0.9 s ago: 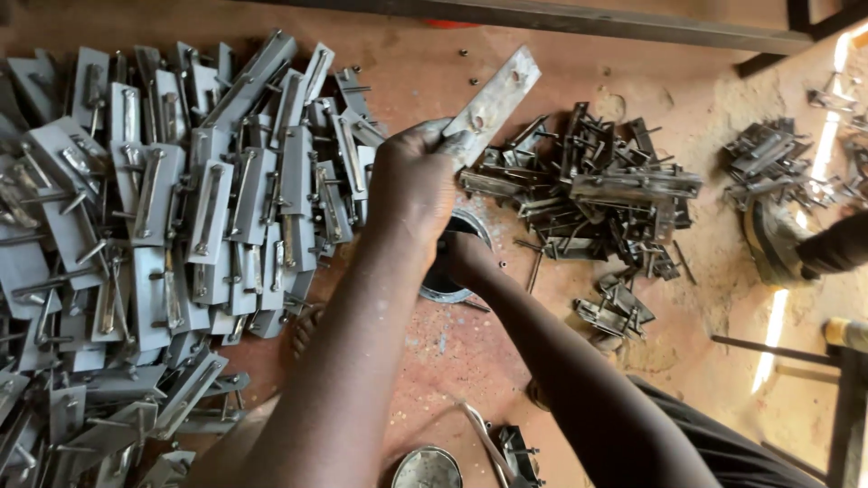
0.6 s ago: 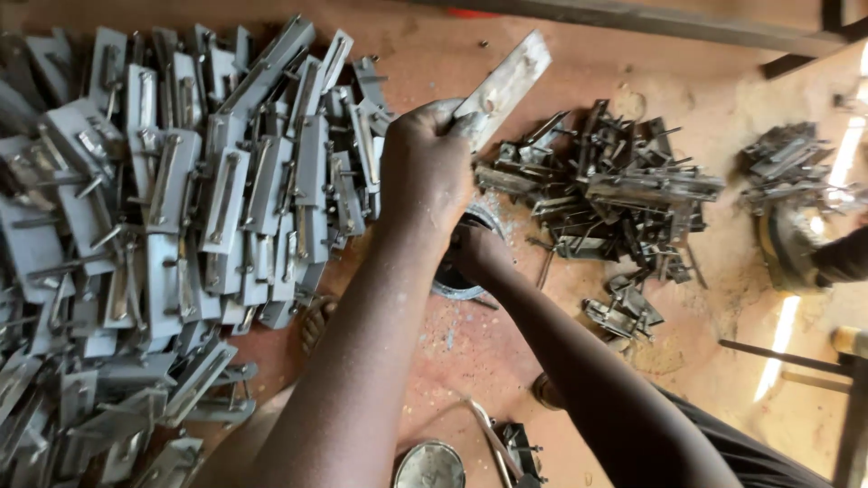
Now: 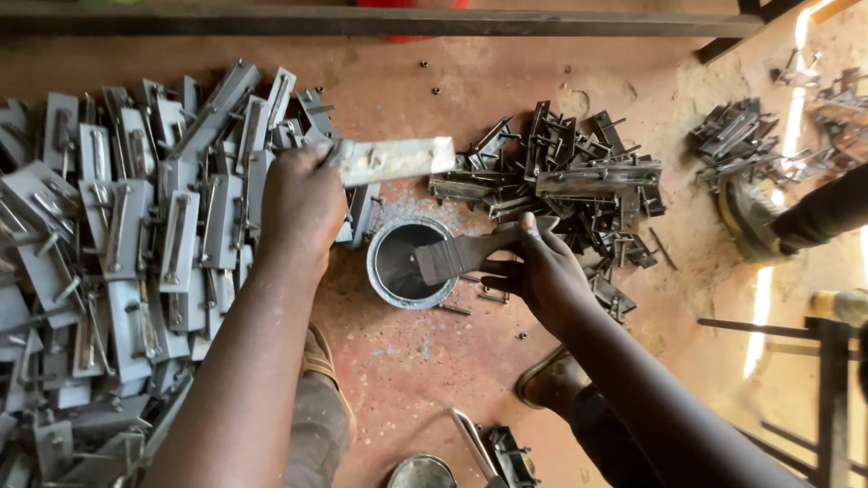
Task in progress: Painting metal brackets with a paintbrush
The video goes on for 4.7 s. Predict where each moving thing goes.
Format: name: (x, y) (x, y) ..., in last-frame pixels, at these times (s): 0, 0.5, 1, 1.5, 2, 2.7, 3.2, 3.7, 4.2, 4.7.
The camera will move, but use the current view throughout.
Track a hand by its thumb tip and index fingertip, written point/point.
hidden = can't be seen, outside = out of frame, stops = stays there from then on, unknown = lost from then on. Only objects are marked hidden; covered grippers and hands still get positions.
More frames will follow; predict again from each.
metal angle bracket: (387, 160) (454, 201) (428, 190) (432, 178) (435, 165) (451, 164) (452, 168) (445, 172) (431, 167) (447, 177)
flat paintbrush: (477, 249) (505, 199) (491, 183) (574, 160) (592, 167) (536, 164) (520, 173) (615, 132) (536, 166) (609, 135)
left hand: (341, 150)/(344, 143) (407, 187)/(414, 192) (400, 164)/(410, 175) (377, 152)/(391, 169) (369, 143)/(374, 157) (386, 158)/(392, 168) (390, 158)/(398, 171) (391, 165)/(396, 176) (377, 162)/(378, 173) (391, 166)/(397, 181)
right hand: (523, 218)/(502, 229) (543, 193)/(533, 190) (529, 174)/(529, 176) (594, 151)/(593, 151) (616, 157)/(618, 159) (565, 160)/(555, 145) (557, 161)/(549, 151) (625, 130)/(622, 129) (548, 167)/(541, 153) (649, 129)/(637, 122)

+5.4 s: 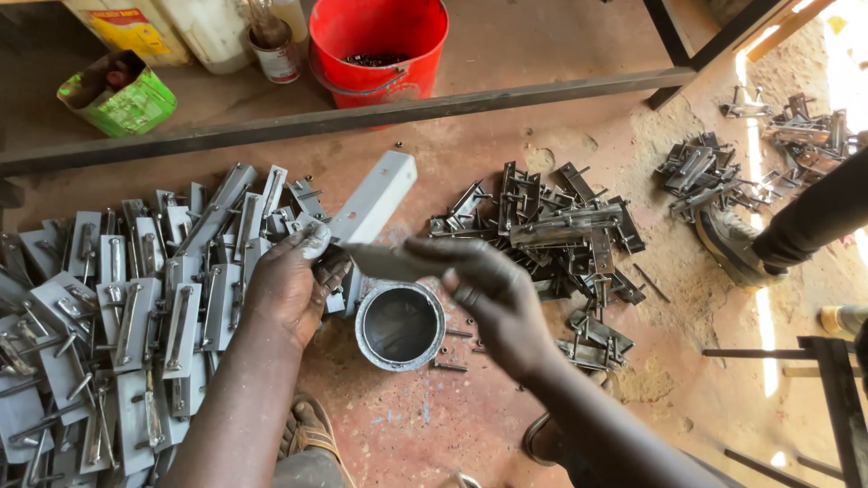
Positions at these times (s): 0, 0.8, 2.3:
metal angle bracket: (370, 203) (414, 238) (426, 226)
flat paintbrush: (423, 262) (549, 203) (509, 215)
left hand: (324, 230)/(327, 233) (360, 235)/(370, 236) (363, 241)/(370, 248)
right hand: (431, 274)/(417, 251) (558, 192)/(559, 184) (496, 233)/(492, 231)

